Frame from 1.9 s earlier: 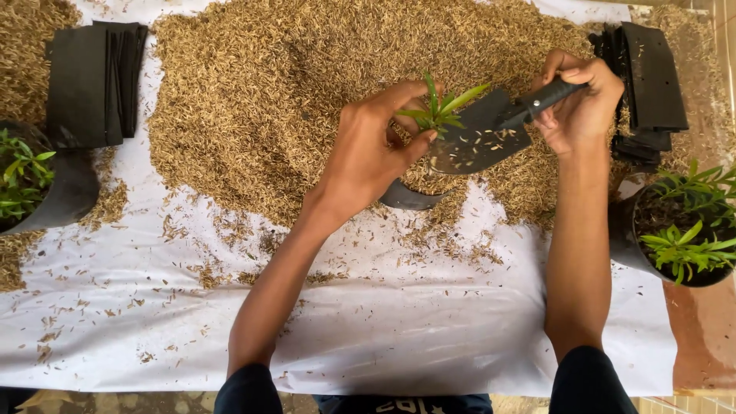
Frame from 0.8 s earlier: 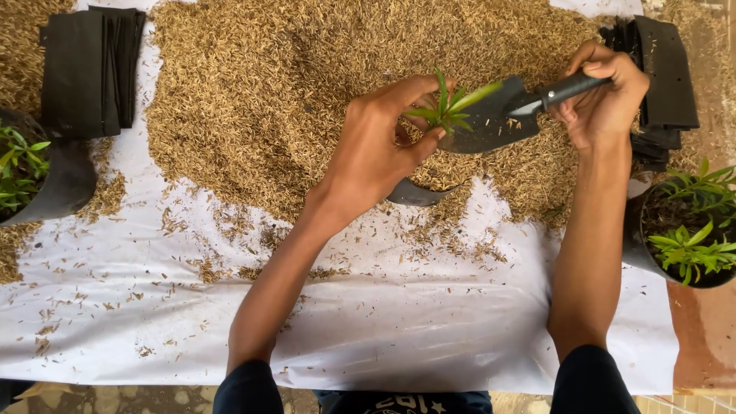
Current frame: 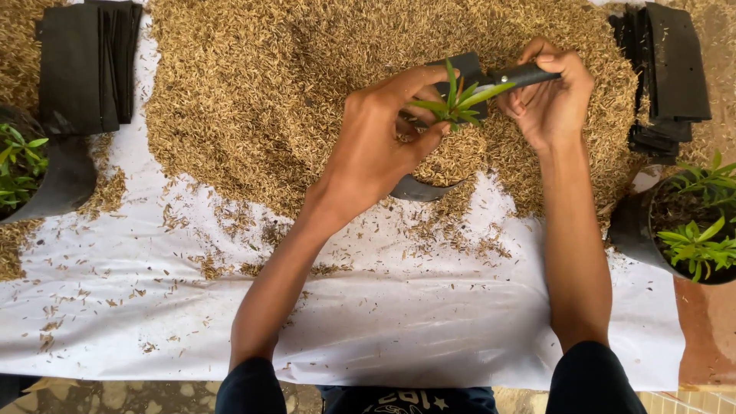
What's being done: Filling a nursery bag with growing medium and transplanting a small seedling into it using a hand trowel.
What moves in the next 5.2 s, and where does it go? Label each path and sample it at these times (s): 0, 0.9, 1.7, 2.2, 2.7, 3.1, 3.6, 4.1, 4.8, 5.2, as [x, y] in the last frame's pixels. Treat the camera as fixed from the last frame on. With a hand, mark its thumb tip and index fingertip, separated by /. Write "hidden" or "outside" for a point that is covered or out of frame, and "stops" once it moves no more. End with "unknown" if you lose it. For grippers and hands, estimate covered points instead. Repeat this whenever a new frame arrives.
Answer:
black hand trowel: [485, 83] [534, 73] [596, 61] [585, 61] [575, 98] [560, 101] [512, 127] [512, 119] [518, 117] [519, 120]
filled black nursery bag with seedling: [431, 163] [431, 163] [431, 153] [423, 136] [425, 136] [417, 139] [424, 155] [422, 149] stops
left hand: [430, 128]/[448, 69] [432, 139]/[451, 66] [402, 199]/[410, 81] [438, 182]/[377, 122] [426, 189]/[365, 72] [448, 186]/[368, 110] [430, 156]/[430, 115] [433, 150]/[434, 129] [411, 136]/[427, 112] [399, 143]/[420, 79]
right hand: [545, 56]/[525, 71] [625, 41]/[603, 55] [722, 26]/[682, 44] [702, 21]/[658, 39] [692, 30]/[649, 56] [664, 36]/[627, 58] [581, 74]/[556, 85] [579, 72]/[555, 85] [586, 75]/[559, 84] [584, 78]/[565, 83]

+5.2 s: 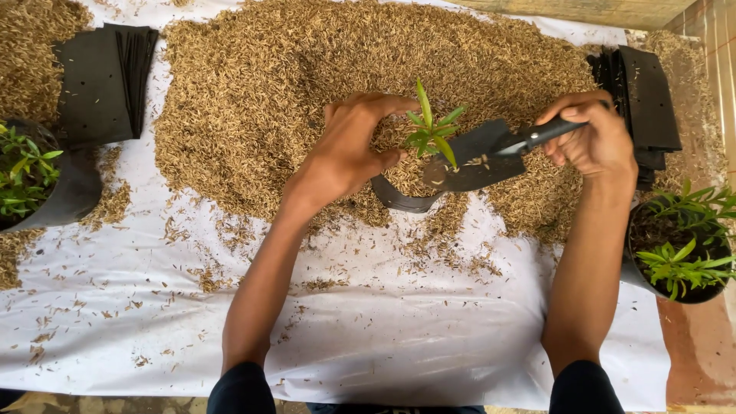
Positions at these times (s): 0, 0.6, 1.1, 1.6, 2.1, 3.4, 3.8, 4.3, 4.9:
black hand trowel: [506, 147] [511, 105] [469, 119] [460, 124] [462, 124] [552, 127] [509, 150] [515, 148] [500, 152]
left hand: [396, 165]/[415, 108] [396, 169]/[397, 98] [372, 149]/[378, 83] [377, 145]/[380, 81] [382, 150]/[383, 89] [396, 169]/[410, 109] [405, 177]/[413, 110] [413, 179]/[412, 113] [402, 164]/[401, 103]
right hand: [563, 111]/[546, 115] [575, 83]/[552, 88] [524, 94]/[509, 97] [511, 100]/[494, 103] [515, 97]/[499, 102] [620, 97]/[593, 108] [565, 116]/[544, 120] [573, 114]/[552, 117] [550, 120]/[534, 126]

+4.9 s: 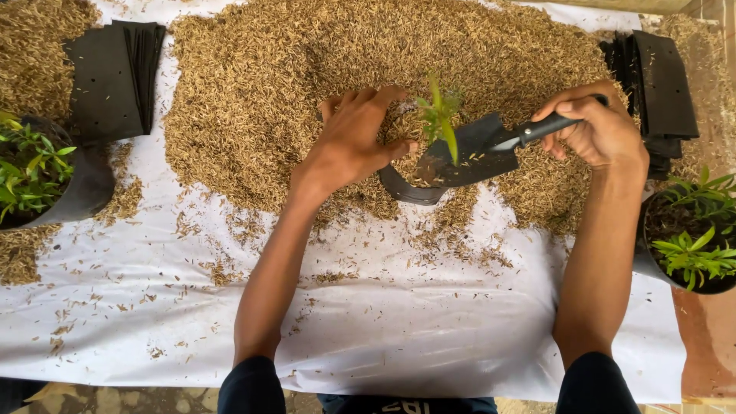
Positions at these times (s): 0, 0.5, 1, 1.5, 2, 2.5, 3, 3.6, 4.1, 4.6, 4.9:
black hand trowel: [507, 141] [522, 137] [531, 114] [475, 87] [448, 96] [443, 98] [440, 102] [544, 101] [497, 192] [483, 174] [483, 174]
left hand: [407, 155]/[405, 93] [409, 157]/[401, 101] [399, 146]/[400, 96] [417, 149]/[442, 93] [418, 148]/[451, 94] [436, 146]/[451, 87] [424, 146]/[435, 77] [392, 177]/[360, 55] [399, 220]/[387, 119] [377, 192]/[390, 119] [375, 185]/[388, 117]
right hand: [559, 107]/[542, 113] [585, 104]/[563, 104] [591, 85]/[572, 88] [532, 67]/[509, 73] [471, 42]/[459, 66] [466, 51]/[455, 73] [476, 53]/[460, 73] [600, 115]/[582, 97] [531, 221]/[521, 204] [442, 205]/[466, 135] [446, 195]/[463, 127]

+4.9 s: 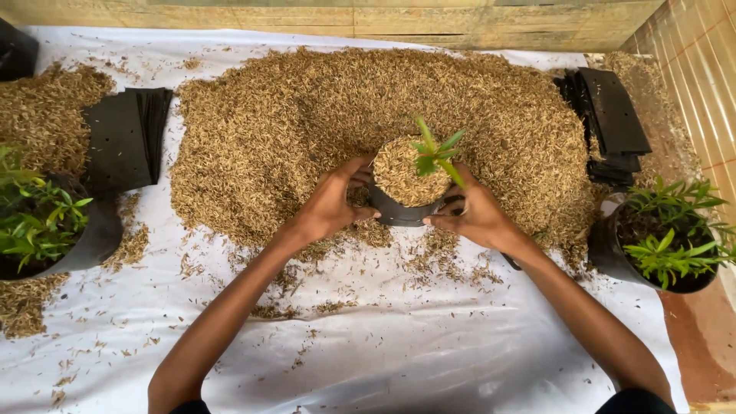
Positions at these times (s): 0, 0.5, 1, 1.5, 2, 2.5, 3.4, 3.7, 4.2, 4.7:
filled black nursery bag with seedling: [411, 179] [353, 3] outside [300, 18] [310, 13] stops
black plastic nursery bag: [614, 112] [614, 112] [614, 112] [614, 112] [614, 112] [614, 112] [614, 112] [614, 112] [614, 112] [602, 75]
left hand: [369, 216]/[375, 157] [316, 61]/outside [292, 40]/outside [280, 62]/outside [301, 54]/outside [289, 54]/outside [278, 31]/outside [322, 99]/[330, 50] [382, 218]/[375, 157] [374, 226]/[372, 164]
right hand: [434, 219]/[441, 160] [386, 61]/outside [331, 30]/outside [330, 41]/outside [339, 45]/outside [341, 48]/outside [404, 18]/outside [491, 81]/[489, 49] [630, 136]/[634, 100] [620, 124]/[617, 121]

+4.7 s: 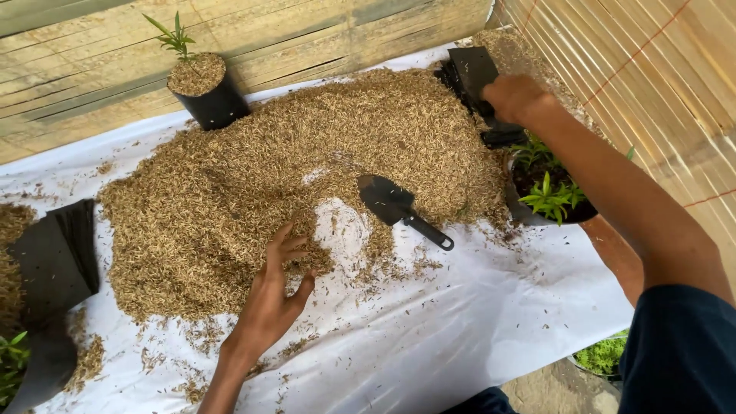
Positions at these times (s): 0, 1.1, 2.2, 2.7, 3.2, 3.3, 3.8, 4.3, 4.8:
black hand trowel: [400, 210] [400, 210] [400, 210] [400, 210] [397, 217] [386, 212] [341, 297] [301, 258] [346, 263]
black plastic nursery bag: [475, 72] [328, 235] [352, 236] [319, 217] [288, 206] [276, 201] [231, 194] [218, 199] [210, 202]
left hand: [310, 278]/[288, 222] [289, 242]/[296, 185] [313, 242]/[327, 221] [265, 240]/[271, 208] [235, 223]/[232, 191] [224, 221]/[217, 188] [198, 230]/[160, 178] [190, 234]/[146, 180] [173, 236]/[133, 183]
right hand: [505, 109]/[502, 107] [336, 214]/[309, 194] [375, 269]/[335, 240] [411, 219]/[417, 208] [409, 230]/[409, 215] [397, 230]/[395, 211] [354, 304]/[334, 301] [306, 270]/[288, 257] [356, 264]/[338, 269]

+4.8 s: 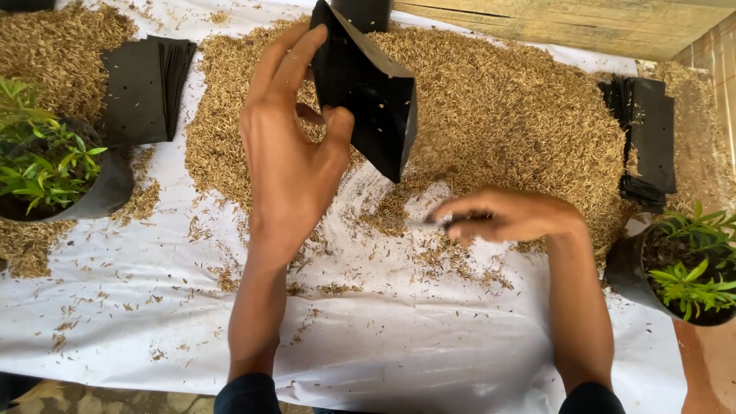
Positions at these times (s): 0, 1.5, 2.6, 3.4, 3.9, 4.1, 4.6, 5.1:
black hand trowel: [443, 223] [495, 134] [574, 95] [640, 143] [606, 186] [570, 208] [561, 171] [563, 173]
black plastic nursery bag: [366, 94] [460, 174] [457, 166] [450, 168] [449, 160] stops
left hand: [325, 114]/[321, 31] [419, 165]/[438, 133] [412, 160]/[428, 131] [400, 167]/[418, 128] [400, 165]/[415, 128] [399, 162]/[415, 128] [397, 157]/[407, 124] [395, 157]/[405, 123]
right hand: [455, 230]/[432, 226] [499, 127]/[497, 117] [610, 95]/[606, 79] [601, 172]/[615, 136] [614, 147]/[614, 158] [555, 160]/[558, 172] [592, 127]/[586, 131] [586, 124]/[583, 128]

